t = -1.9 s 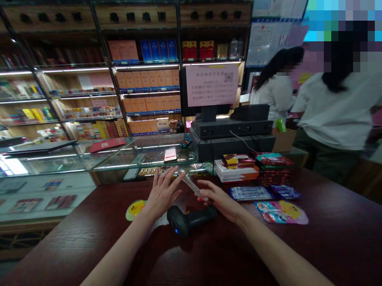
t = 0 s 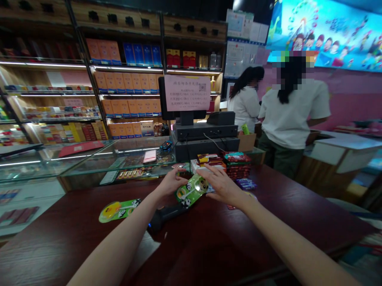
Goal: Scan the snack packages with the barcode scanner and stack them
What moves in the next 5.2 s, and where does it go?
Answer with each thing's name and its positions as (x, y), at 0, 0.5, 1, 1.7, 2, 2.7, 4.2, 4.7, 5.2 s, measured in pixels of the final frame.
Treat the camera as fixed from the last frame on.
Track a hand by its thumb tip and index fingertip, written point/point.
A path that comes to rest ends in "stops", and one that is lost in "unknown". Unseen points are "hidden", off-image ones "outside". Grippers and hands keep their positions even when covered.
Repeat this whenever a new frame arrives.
green cartoon snack package: (193, 190) (217, 189) (237, 188) (244, 193) (243, 194) (244, 196) (238, 198) stops
left hand: (191, 183)/(187, 172) (215, 184)/(212, 171) (228, 198)/(228, 179) (237, 203)/(236, 183) (236, 204)/(235, 183) (236, 205)/(236, 184) (195, 190)/(197, 178) (150, 192)/(153, 181) (122, 208)/(126, 194)
right hand: (208, 192)/(196, 171) (228, 192)/(219, 171) (244, 193)/(236, 171) (251, 200)/(243, 177) (251, 202)/(242, 178) (252, 205)/(243, 179) (219, 190)/(210, 176) (179, 193)/(169, 181) (152, 196)/(142, 185)

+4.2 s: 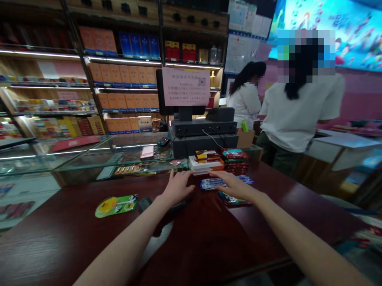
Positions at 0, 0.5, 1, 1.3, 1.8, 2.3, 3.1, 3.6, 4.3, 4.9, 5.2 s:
green snack package with yellow duck: (116, 206) (116, 206) (116, 206) (116, 206) (116, 206) (123, 194) (150, 182) (153, 181) (150, 181) (139, 178) (136, 178)
left hand: (193, 186)/(195, 174) (147, 188)/(150, 177) (118, 203)/(122, 190) (110, 214)/(116, 193) (104, 217)/(112, 195) (113, 202)/(116, 185) (142, 190)/(140, 173) (139, 190)/(140, 172) (139, 189)/(139, 172) (128, 188)/(128, 170) (125, 188)/(126, 170)
right hand: (216, 187)/(207, 172) (176, 189)/(166, 176) (149, 192)/(139, 181) (141, 196)/(130, 187) (137, 198)/(127, 192) (137, 203)/(129, 181) (163, 192)/(160, 172) (164, 174)/(162, 176) (166, 172)/(163, 176) (166, 224)/(157, 198) (166, 217)/(157, 203)

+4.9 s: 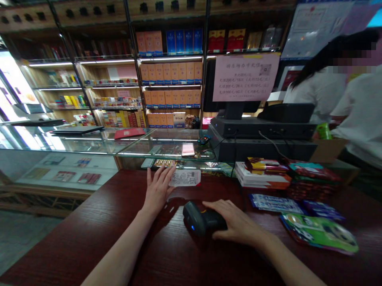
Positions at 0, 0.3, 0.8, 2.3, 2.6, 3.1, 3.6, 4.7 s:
green snack package with yellow duck: (184, 177) (181, 176) (179, 176) (178, 175) (180, 176) (183, 174) (194, 178) (212, 186)
black handheld barcode scanner: (204, 220) (202, 220) (209, 201) (195, 217) (190, 218) (197, 219) stops
left hand: (173, 185)/(175, 167) (170, 185)/(173, 167) (167, 184)/(170, 167) (165, 184)/(167, 167) (167, 183)/(169, 166) (172, 183)/(173, 165) (182, 184)/(187, 166) (214, 200)/(209, 164)
right hand: (215, 240)/(203, 205) (213, 230)/(203, 211) (217, 210)/(211, 195) (203, 229)/(197, 210) (196, 230)/(190, 210) (205, 207)/(200, 195) (216, 196)/(212, 181) (217, 201)/(229, 173)

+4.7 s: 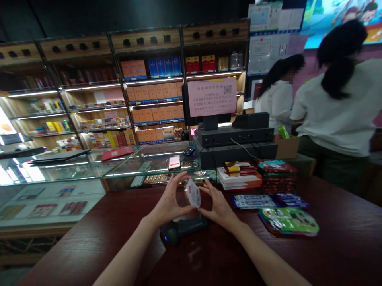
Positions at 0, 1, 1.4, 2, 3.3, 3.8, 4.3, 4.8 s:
green snack package with yellow duck: (193, 193) (198, 191) (201, 194) (209, 194) (290, 211) (292, 211) (294, 214) (295, 214)
left hand: (194, 206)/(186, 174) (199, 202)/(200, 175) (202, 203)/(206, 178) (204, 206)/(204, 174) (272, 221)/(271, 187) (280, 224)/(271, 190) (283, 228)/(272, 192) (285, 229)/(272, 192)
right hand: (201, 208)/(206, 179) (207, 195)/(211, 175) (206, 202)/(207, 178) (217, 202)/(222, 175) (310, 223)/(299, 188) (316, 223)/(295, 190) (319, 226)/(295, 191) (319, 225)/(296, 191)

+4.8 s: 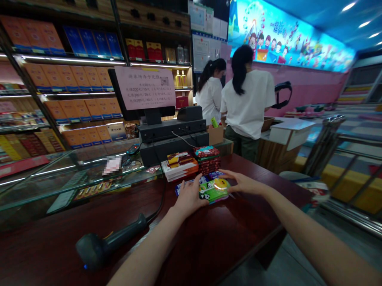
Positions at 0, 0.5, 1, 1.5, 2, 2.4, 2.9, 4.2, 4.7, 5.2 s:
left hand: (208, 202)/(201, 175) (209, 203)/(202, 175) (204, 201)/(197, 174) (180, 195)/(181, 183) (137, 198)/(141, 188) (71, 212)/(79, 208) (78, 226)/(85, 221) (108, 164)/(111, 164) (42, 197)/(50, 191) (72, 214)/(86, 211)
right hand: (226, 192)/(217, 169) (227, 192)/(218, 170) (227, 190)/(219, 168) (210, 187)/(203, 171) (181, 197)/(176, 186) (144, 191)/(139, 181) (110, 187)/(105, 191) (145, 210)/(142, 205) (144, 213)/(138, 208) (141, 214)/(134, 210)

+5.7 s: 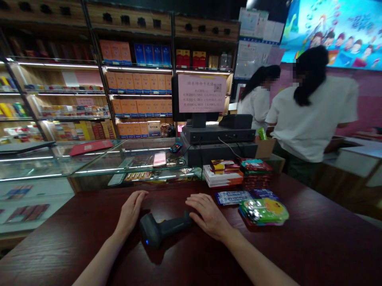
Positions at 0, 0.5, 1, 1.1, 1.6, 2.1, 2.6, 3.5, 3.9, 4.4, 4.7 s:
brown and yellow snack bar: (223, 164) (223, 164) (223, 164) (223, 164) (225, 164) (225, 163) (211, 163) (166, 185) (166, 190) (164, 193) (160, 189)
left hand: (143, 194)/(147, 195) (168, 181)/(168, 179) (206, 174)/(207, 167) (210, 173)/(209, 163) (218, 171)/(213, 158) (219, 171)/(214, 157) (203, 169)/(198, 154) (156, 193)/(150, 177) (154, 199)/(154, 177) (153, 202)/(155, 183) (147, 199)/(148, 181)
right hand: (192, 214)/(186, 204) (238, 175)/(235, 167) (243, 176)/(240, 167) (241, 175)/(240, 166) (238, 175)/(238, 160) (238, 175)/(239, 159) (226, 172)/(225, 159) (181, 185)/(180, 185) (180, 185)/(180, 187) (178, 188)/(177, 186) (178, 190)/(178, 181)

